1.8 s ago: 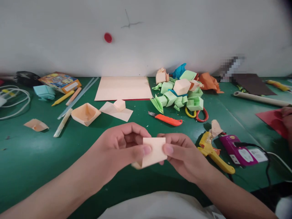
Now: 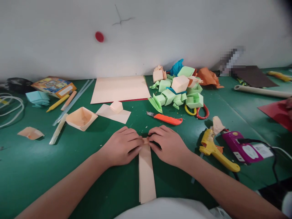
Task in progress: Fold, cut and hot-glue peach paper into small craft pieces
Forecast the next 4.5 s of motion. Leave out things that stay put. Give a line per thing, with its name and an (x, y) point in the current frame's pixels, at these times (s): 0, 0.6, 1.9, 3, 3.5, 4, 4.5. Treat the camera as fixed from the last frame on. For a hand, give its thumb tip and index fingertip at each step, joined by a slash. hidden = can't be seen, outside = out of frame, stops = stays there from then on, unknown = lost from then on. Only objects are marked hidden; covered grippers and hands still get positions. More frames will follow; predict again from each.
peach paper strip: (146, 170) (148, 169) (143, 131) (142, 129) (142, 129) (140, 127) (140, 137)
left hand: (140, 145)/(143, 144) (141, 141)/(144, 138) (135, 147)/(137, 153) (136, 142)/(139, 143) (137, 145)/(139, 142) (138, 142)/(139, 142) (141, 145)/(142, 148)
right hand: (151, 142)/(149, 143) (151, 141)/(148, 139) (152, 145)/(149, 152) (148, 142)/(146, 142) (148, 141)/(145, 142) (147, 141)/(144, 142) (151, 144)/(149, 145)

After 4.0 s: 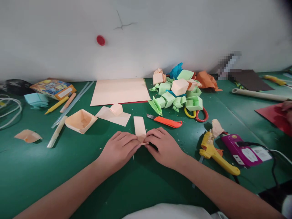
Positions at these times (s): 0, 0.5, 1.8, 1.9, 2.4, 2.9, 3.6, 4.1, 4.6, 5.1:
peach paper strip: (140, 130) (141, 140) (140, 162) (140, 163) (136, 167) (135, 169) (140, 174) (135, 173) (136, 161) (139, 157)
left hand: (138, 145)/(140, 145) (142, 149)/(143, 151) (137, 143)/(141, 143) (138, 145)/(141, 146) (139, 147)/(141, 149) (141, 151)/(142, 150) (140, 154)/(140, 153) (139, 152)/(142, 147) (142, 147)/(144, 148) (140, 144)/(142, 144)
right hand: (147, 145)/(144, 145) (152, 148)/(150, 149) (149, 142)/(150, 146) (149, 142)/(150, 146) (146, 149)/(148, 147) (146, 147)/(149, 147) (146, 152)/(146, 151) (145, 152)/(144, 153) (146, 149)/(147, 148) (148, 149)/(150, 145)

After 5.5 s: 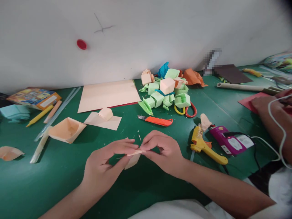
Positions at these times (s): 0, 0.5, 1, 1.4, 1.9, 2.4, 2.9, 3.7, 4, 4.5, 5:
peach paper strip: (133, 158) (137, 138) (132, 138) (132, 138) (130, 135) (129, 134) (129, 133) (131, 133) (129, 134) (133, 165) (135, 161)
left hand: (130, 152)/(135, 152) (127, 157)/(129, 160) (126, 151)/(129, 154) (128, 147)/(133, 149) (129, 145)/(132, 145) (131, 146)/(134, 146) (131, 145)/(132, 144) (124, 143)/(131, 141) (130, 143)/(133, 140) (133, 147)/(133, 150) (132, 151)/(135, 152)
right hand: (142, 150)/(142, 154) (146, 150)/(142, 157) (138, 149)/(136, 150) (140, 145)/(136, 147) (138, 140)/(135, 142) (137, 139)/(135, 141) (138, 136)/(134, 140) (142, 142)/(132, 140) (138, 140)/(132, 142) (139, 150)/(139, 156) (141, 149)/(140, 151)

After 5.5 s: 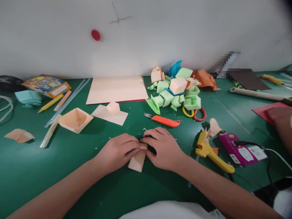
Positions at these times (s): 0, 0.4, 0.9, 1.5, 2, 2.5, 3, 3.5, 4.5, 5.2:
peach paper strip: (138, 158) (137, 161) (136, 164) (141, 162) (143, 151) (146, 153) (148, 153) (147, 150) (146, 149) (145, 145)
left hand: (139, 148)/(143, 149) (138, 150)/(141, 152) (139, 152)/(143, 154) (139, 153)/(144, 152) (139, 150)/(141, 151) (138, 150)/(142, 148) (141, 150)/(143, 148) (135, 144)/(142, 142) (139, 145)/(144, 144) (142, 147)/(146, 146)
right hand: (146, 148)/(142, 143) (144, 152)/(144, 147) (141, 155)/(145, 149) (147, 152)/(145, 151) (146, 151)/(143, 151) (144, 149)/(142, 148) (144, 150)/(143, 146) (145, 149)/(143, 145) (145, 145)/(147, 147) (148, 144)/(151, 151)

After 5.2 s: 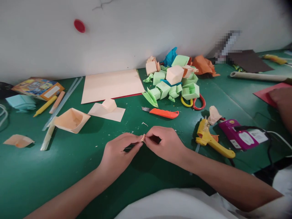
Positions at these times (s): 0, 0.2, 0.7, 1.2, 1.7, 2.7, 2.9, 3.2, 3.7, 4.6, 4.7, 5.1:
peach paper strip: (143, 139) (146, 144) (143, 143) (140, 142) (141, 143) (135, 133) (135, 132) (134, 130) (134, 131) (134, 130) (135, 133) (136, 136)
left hand: (140, 141)/(144, 140) (140, 141)/(144, 139) (137, 137)/(142, 136) (137, 137)/(134, 134) (136, 140)/(136, 140) (135, 142)/(136, 144) (134, 141)/(140, 139) (133, 137)/(135, 137) stops
right hand: (146, 137)/(150, 144) (145, 138)/(144, 143) (142, 138)/(137, 138) (139, 143)/(133, 142) (139, 141)/(137, 141) (142, 138)/(140, 139) (141, 138)/(141, 139) (139, 133)/(140, 134) (138, 132)/(138, 130) (138, 135)/(140, 133) (138, 135)/(140, 135) (138, 138)/(139, 135)

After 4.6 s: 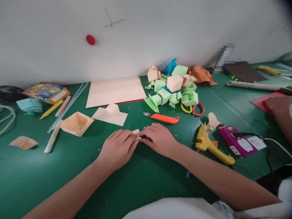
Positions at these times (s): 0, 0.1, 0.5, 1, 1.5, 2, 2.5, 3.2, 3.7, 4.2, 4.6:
peach paper strip: (136, 134) (137, 137) (138, 140) (140, 139) (140, 141) (141, 141) (140, 145) stops
left hand: (137, 141)/(137, 138) (137, 143)/(137, 139) (137, 142)/(137, 140) (138, 142)/(141, 138) (138, 142)/(139, 140) (138, 143)/(139, 142) (138, 144)/(139, 144) (136, 144)/(140, 142) (137, 142)/(141, 141) (135, 141)/(137, 145) (136, 145)/(136, 149)
right hand: (140, 139)/(141, 137) (140, 139)/(142, 139) (141, 141)/(141, 139) (141, 141)/(143, 142) (142, 140)/(142, 142) (142, 141)/(140, 142) (142, 141)/(141, 145) (146, 140)/(142, 145) (146, 141)/(144, 143) (150, 140)/(144, 145) (148, 147)/(144, 148)

